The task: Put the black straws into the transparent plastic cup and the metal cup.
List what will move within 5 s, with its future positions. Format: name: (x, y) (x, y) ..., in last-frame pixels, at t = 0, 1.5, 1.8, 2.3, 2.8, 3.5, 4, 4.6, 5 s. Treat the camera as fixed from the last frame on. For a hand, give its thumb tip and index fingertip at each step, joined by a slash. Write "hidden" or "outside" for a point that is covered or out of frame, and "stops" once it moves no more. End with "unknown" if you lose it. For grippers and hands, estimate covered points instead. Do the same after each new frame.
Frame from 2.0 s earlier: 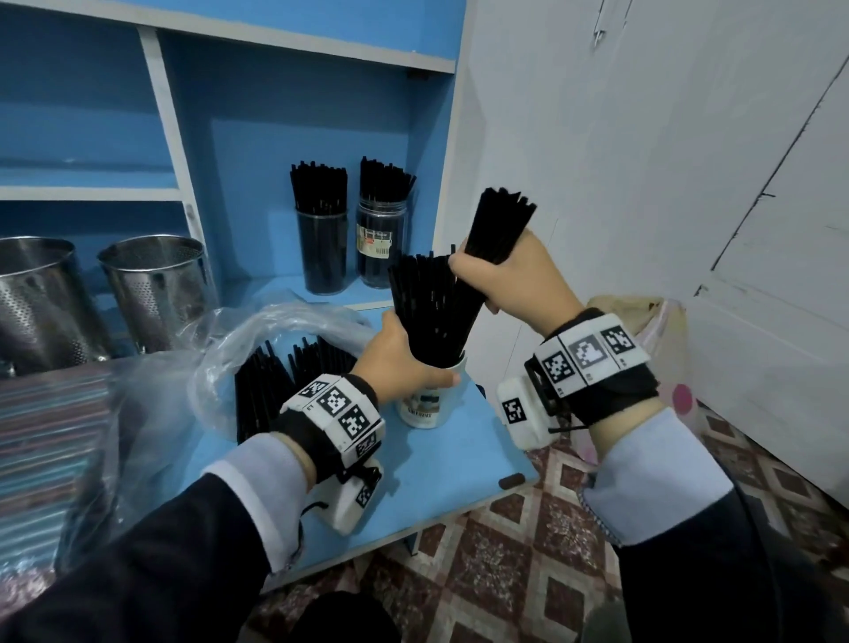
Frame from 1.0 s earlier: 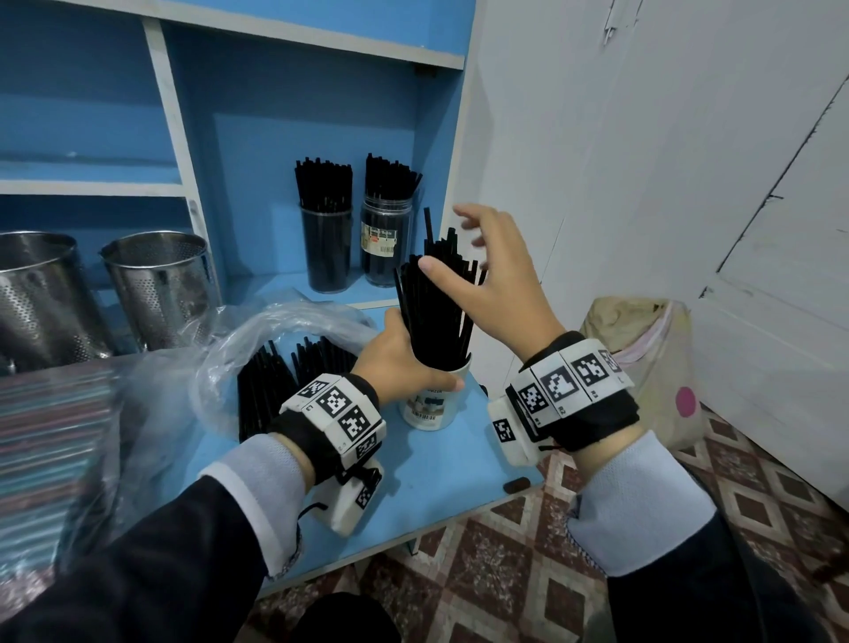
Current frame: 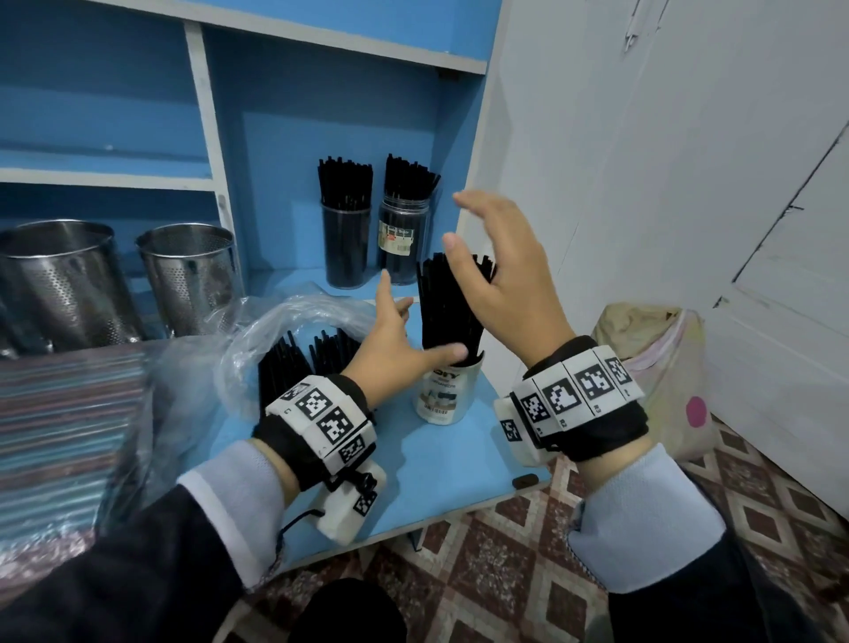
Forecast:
bundle of black straws: hidden (315, 385) (310, 383) (389, 399) (416, 337) (468, 337) (544, 258) (477, 288) (467, 307)
left hand: (459, 347)/(387, 277) (246, 349)/(290, 328) (261, 340)/(289, 314) (366, 418)/(378, 386) (455, 377)/(429, 390) (480, 380)/(489, 357) (486, 363)/(409, 272) (482, 367)/(445, 308) (482, 367)/(442, 308)
right hand: (452, 233)/(456, 200) (308, 442)/(283, 406) (296, 413)/(279, 407) (377, 426)/(331, 414) (399, 254)/(387, 236) (415, 348)/(427, 345) (513, 243)/(528, 257) (442, 273)/(479, 273) (455, 258)/(446, 238)

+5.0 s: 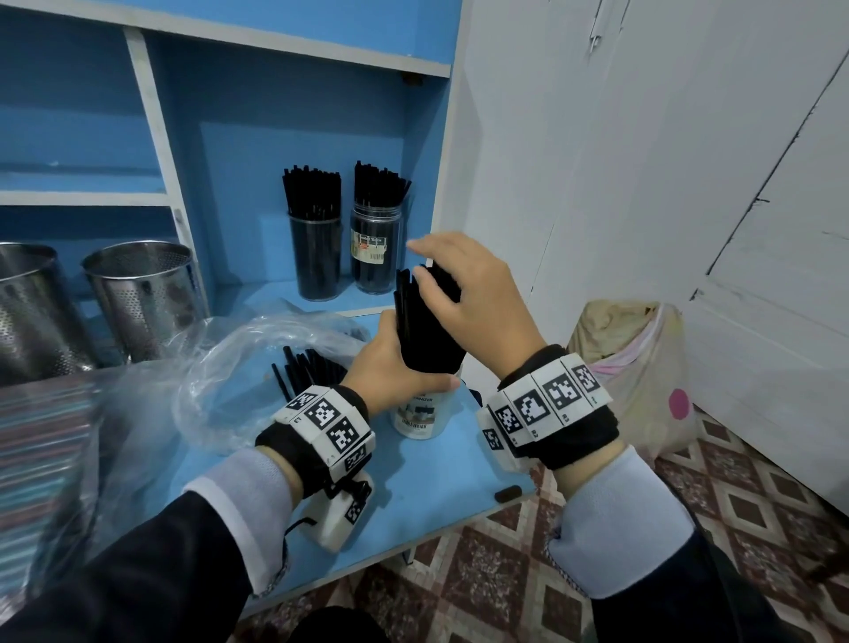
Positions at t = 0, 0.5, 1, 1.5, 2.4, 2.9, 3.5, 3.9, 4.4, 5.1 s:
bundle of black straws: hidden hidden hidden (326, 379) (303, 375) (328, 386) (393, 348) (408, 382) (420, 358) (510, 274)
clear plastic bag: (263, 381) (263, 381) (263, 381) (276, 371) (285, 375) (270, 379) stops
left hand: (458, 378)/(416, 318) (402, 320)/(346, 265) (225, 371)/(264, 359) (237, 335)/(262, 320) (230, 356)/(256, 335) (294, 400)/(312, 337) (425, 392)/(403, 398) (444, 421)/(428, 412) (430, 390)/(436, 390) (456, 389)/(399, 285)
right hand: (422, 267)/(412, 248) (430, 266)/(434, 228) (301, 374)/(318, 395) (312, 397)/(313, 363) (299, 394)/(286, 376) (331, 411)/(310, 395) (394, 304)/(386, 222) (378, 348)/(361, 297) (366, 396)/(396, 325) (476, 259)/(482, 277)

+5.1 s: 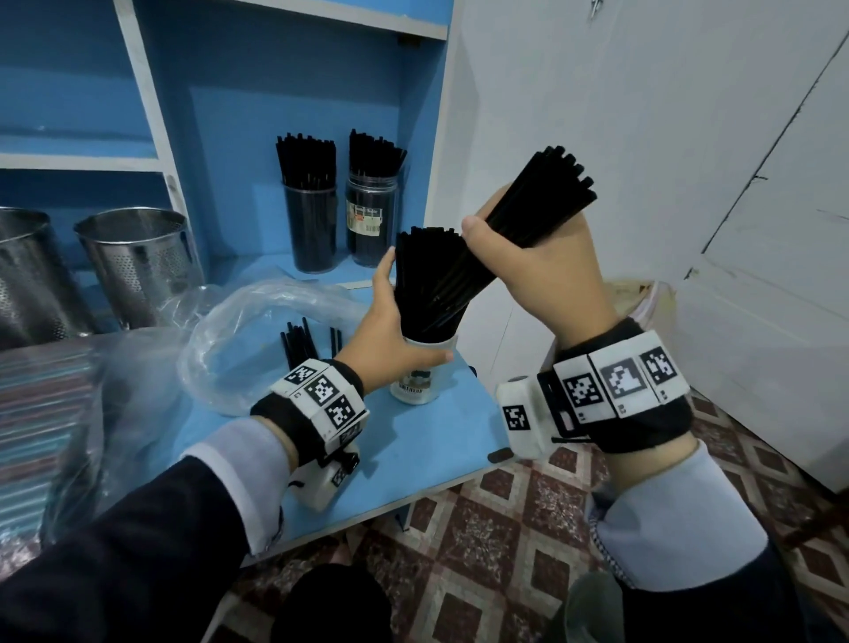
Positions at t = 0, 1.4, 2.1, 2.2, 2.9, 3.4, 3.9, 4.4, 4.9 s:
white printed cup: (421, 371) (423, 368) (423, 371) (423, 371) (423, 371) (418, 372) (394, 376) stops
bundle of black straws: (504, 236) (442, 269) (444, 276) (444, 277) (441, 287) (429, 298) hidden hidden hidden
small bundle of black straws: (302, 350) (302, 350) (302, 350) (302, 350) (302, 350) (302, 350) (302, 350) (283, 379) (264, 372)
clear plastic bag: (269, 345) (269, 345) (269, 345) (269, 345) (269, 345) (269, 345) (269, 345) (287, 346) (277, 350)
left hand: (450, 354)/(395, 253) (445, 359)/(435, 300) (446, 360)/(432, 302) (445, 361)/(433, 302) (447, 361)/(434, 303) (443, 363)/(410, 283) (246, 295)/(262, 276) (222, 322)/(253, 303) (246, 322)/(274, 289)
right hand: (471, 221)/(477, 239) (423, 231)/(424, 204) (447, 236)/(444, 206) (449, 237)/(446, 210) (430, 234)/(427, 189) (419, 269)/(411, 240) (291, 327)/(293, 315) (309, 421)/(288, 390) (316, 376)/(294, 388)

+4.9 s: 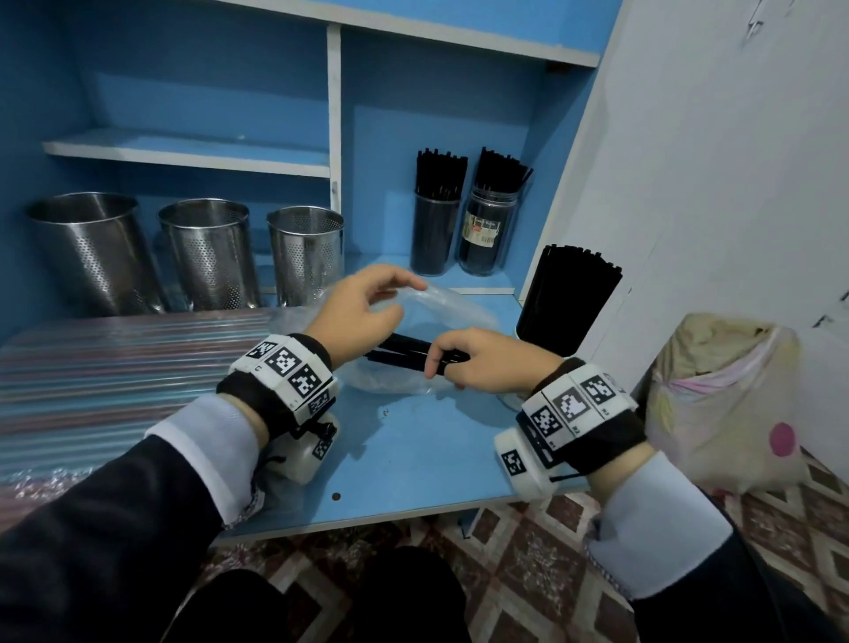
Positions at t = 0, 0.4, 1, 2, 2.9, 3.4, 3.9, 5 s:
white printed cup: (527, 371) (527, 371) (527, 371) (548, 381) (540, 384) stops
small bundle of black straws: (427, 355) (475, 347) (477, 365) (670, 281) (598, 295) (586, 288) (582, 287) (599, 283)
left hand: (398, 312)/(424, 285) (468, 372)/(471, 361) (509, 370)/(485, 390) (568, 373)/(534, 273) (557, 378)/(537, 294) (559, 375)/(528, 313) stops
right hand: (447, 367)/(426, 375) (480, 356)/(453, 357) (462, 301)/(452, 287) (648, 244)/(647, 278) (574, 274)/(592, 301) (564, 292)/(570, 299) (557, 299)/(564, 311) (604, 259)/(605, 221)

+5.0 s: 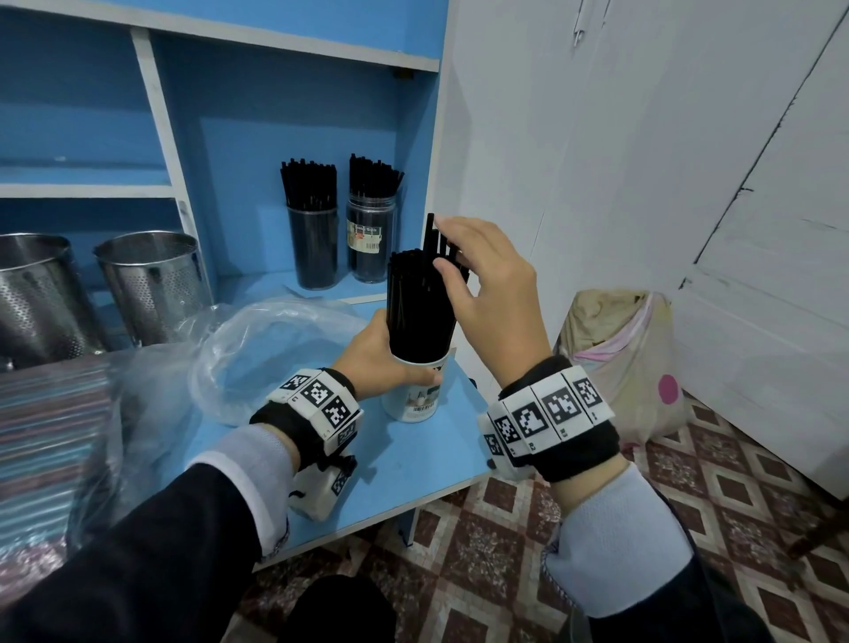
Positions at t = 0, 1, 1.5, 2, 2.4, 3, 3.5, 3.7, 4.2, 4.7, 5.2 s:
small bundle of black straws: (442, 281) (440, 292) (441, 293) (440, 292) (441, 304) (438, 297) (436, 300) hidden hidden hidden hidden
left hand: (439, 374)/(409, 315) (441, 376)/(413, 313) (440, 374)/(416, 312) (441, 378)/(415, 312) (438, 375)/(414, 317) (439, 374)/(412, 316) (442, 375)/(414, 315) (445, 374)/(409, 318) (429, 378)/(398, 321) (434, 379)/(398, 324) (427, 383)/(397, 329)
right hand: (447, 258)/(442, 221) (447, 264)/(460, 293) (443, 272)/(453, 295) (438, 297)/(445, 302) (424, 329)/(432, 332) (437, 256)/(437, 245) (429, 292)/(422, 278) (427, 272)/(429, 250) (450, 252)/(450, 231) (433, 314)/(431, 292) (438, 302)/(433, 271)

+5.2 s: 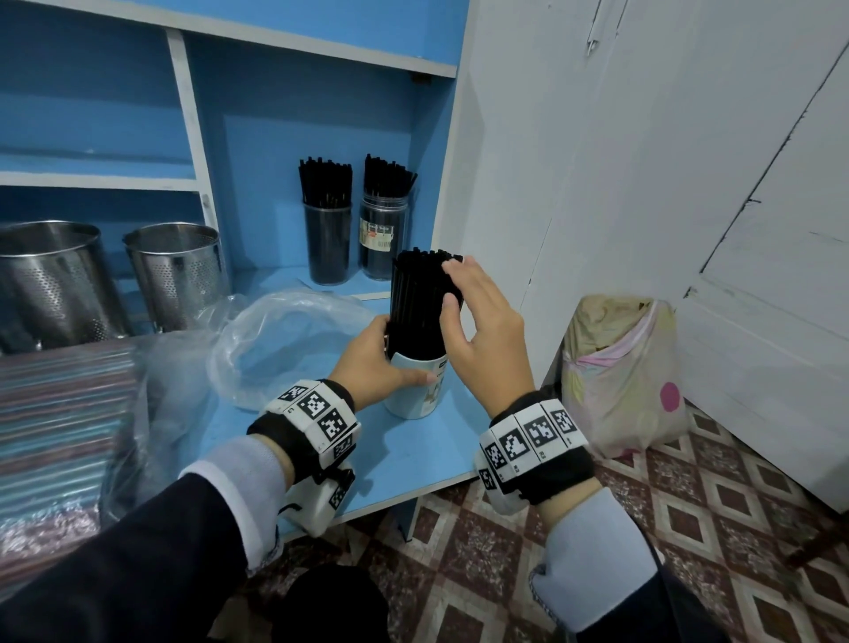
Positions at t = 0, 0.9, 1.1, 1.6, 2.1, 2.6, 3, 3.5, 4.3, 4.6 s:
white printed cup: (415, 384) (415, 385) (415, 384) (341, 238) (272, 255) (261, 257) stops
clear plastic bag: (292, 350) (292, 350) (292, 350) (292, 350) (292, 350) (292, 350) (292, 350) (314, 352) (346, 351) (346, 351)
left hand: (436, 377)/(408, 324) (421, 371)/(405, 325) (410, 364)/(402, 331) (229, 215)/(178, 182) (212, 262)/(145, 234) (211, 261)/(151, 237) (216, 237)/(192, 198) (269, 374)/(277, 339) (247, 308)/(250, 319) outside
right hand: (450, 298)/(447, 268) (420, 342)/(468, 267) (410, 389)/(420, 328) (327, 220)/(360, 188) (249, 244)/(287, 223) (252, 230)/(285, 233) (341, 232)/(352, 243) (388, 340)/(383, 322) (372, 274)/(377, 277) (172, 371)/(177, 360)

